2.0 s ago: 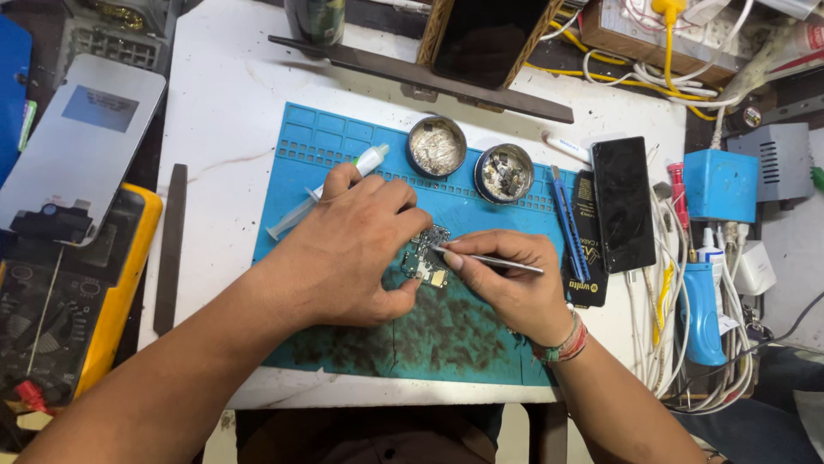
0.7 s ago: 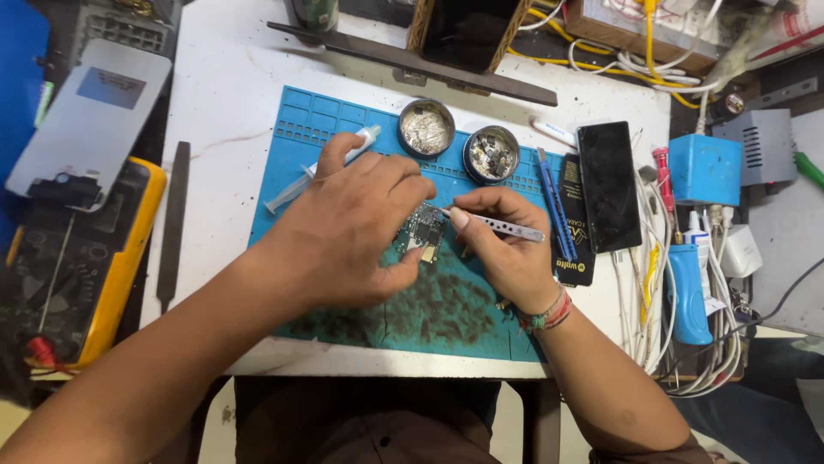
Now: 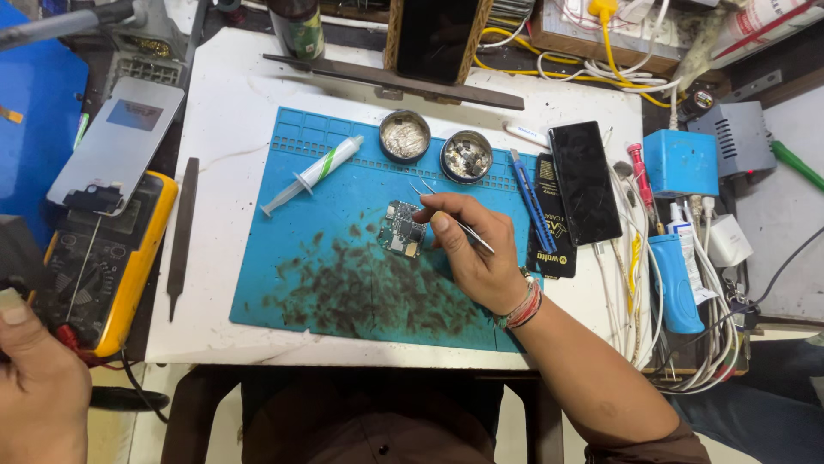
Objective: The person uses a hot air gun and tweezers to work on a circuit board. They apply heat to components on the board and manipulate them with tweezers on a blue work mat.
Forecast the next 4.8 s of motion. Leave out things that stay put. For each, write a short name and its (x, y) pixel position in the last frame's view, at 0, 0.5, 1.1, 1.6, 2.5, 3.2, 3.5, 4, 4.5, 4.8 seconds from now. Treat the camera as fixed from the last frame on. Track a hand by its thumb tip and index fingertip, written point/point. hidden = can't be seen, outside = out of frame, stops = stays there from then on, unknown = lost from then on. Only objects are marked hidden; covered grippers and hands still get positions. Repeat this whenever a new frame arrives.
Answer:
curved metal tweezers: (457, 219) (457, 231) (461, 240) (466, 251) (422, 309) (471, 314) (525, 248) (481, 208) (450, 226) (447, 229)
black and yellow hot air gun: hidden hidden hidden hidden (407, 306) (384, 314) (247, 211) (273, 135) (294, 136) (296, 134)
left hand: (17, 324)/(39, 318) (27, 316)/(34, 311) (48, 309)/(27, 297) (61, 320)/(15, 300) (372, 378)/(365, 302) (380, 363)/(348, 269) (161, 206)/(206, 205) (285, 66)/(288, 105) (308, 79)/(317, 114) (317, 84)/(323, 121)
right hand: (437, 218)/(424, 201) (437, 234)/(420, 215) (428, 246)/(427, 217) (425, 262)/(431, 229) (412, 323)/(401, 316) (429, 330)/(447, 315) (521, 255)/(530, 220) (451, 209)/(450, 189) (422, 233)/(424, 219) (419, 239)/(420, 225)

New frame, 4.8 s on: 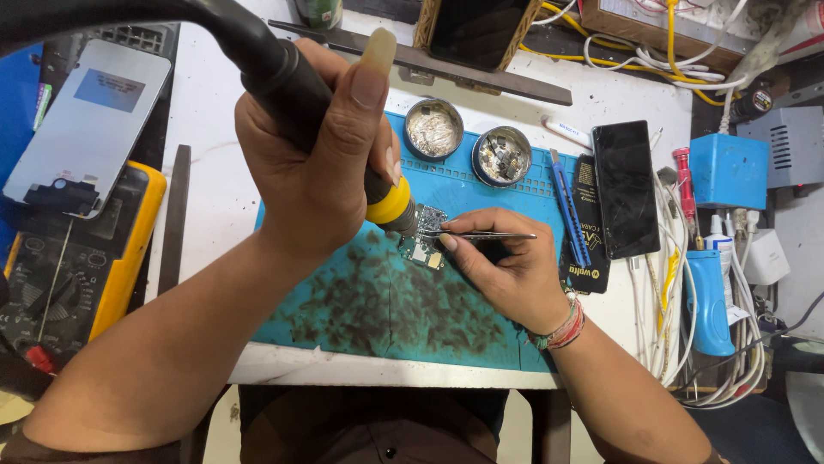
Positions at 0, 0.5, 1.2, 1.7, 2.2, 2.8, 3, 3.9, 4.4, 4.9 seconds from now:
left hand: (370, 80)/(367, 122) (376, 88)/(374, 123) (381, 94)/(373, 125) (384, 92)/(375, 123) (386, 96)/(377, 128) (382, 90)/(375, 127) stops

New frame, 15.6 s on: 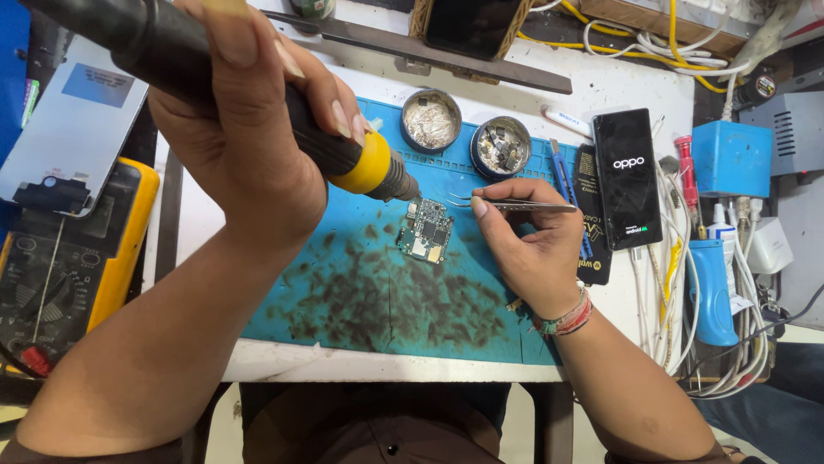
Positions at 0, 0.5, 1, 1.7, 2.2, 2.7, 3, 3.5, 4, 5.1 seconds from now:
curved metal tweezers: (512, 205) (511, 209) (486, 233) (487, 234) (507, 222) (514, 216) (514, 217) (516, 216) (511, 207) (524, 212)
black and yellow hot air gun: (270, 110) (274, 111) (318, 126) (336, 143) (351, 151) (364, 162) (358, 156) (335, 137) (319, 153) outside
left hand: (241, 38)/(276, 83) (247, 39)/(288, 91) (341, 63)/(349, 110) (361, 87)/(367, 119) (380, 97)/(381, 131) (394, 121)/(393, 141) (381, 116)/(383, 133) (357, 91)/(364, 111) (323, 92)/(338, 122) outside
right hand: (479, 205)/(487, 194) (477, 210)/(484, 202) (453, 240)/(459, 233) (454, 240)/(461, 235) (472, 224)/(481, 220) (476, 218)/(487, 216) (478, 219)/(489, 216) (479, 218)/(490, 215) (475, 208)/(486, 206) (488, 208)/(496, 207)

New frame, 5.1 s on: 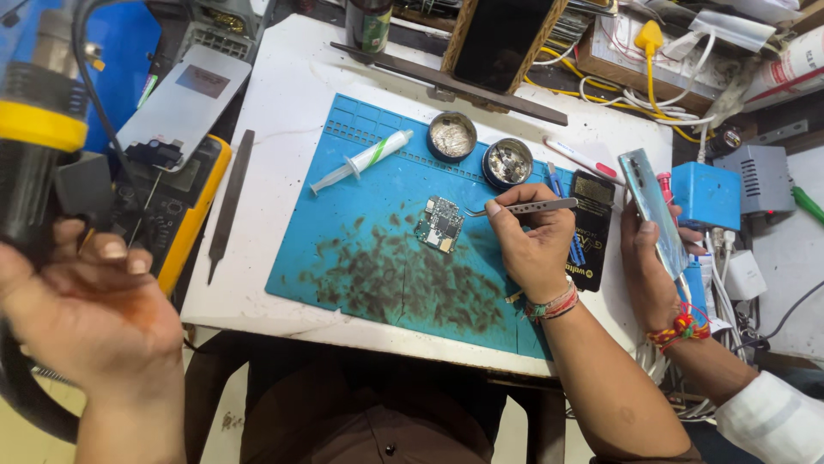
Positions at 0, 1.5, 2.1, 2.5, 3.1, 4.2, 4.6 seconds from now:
curved metal tweezers: (523, 208) (505, 213) (498, 237) (497, 238) (502, 237) (488, 236) (487, 235)
left hand: outside/(71, 254) (426, 256)/(420, 204) (408, 243)/(417, 194) (406, 243)/(415, 197) stops
right hand: (492, 204)/(499, 204) (485, 206)/(484, 193) (474, 234)/(475, 227) (475, 236)/(475, 228) (478, 233)/(477, 220) (465, 239)/(464, 222) (466, 241)/(464, 223)

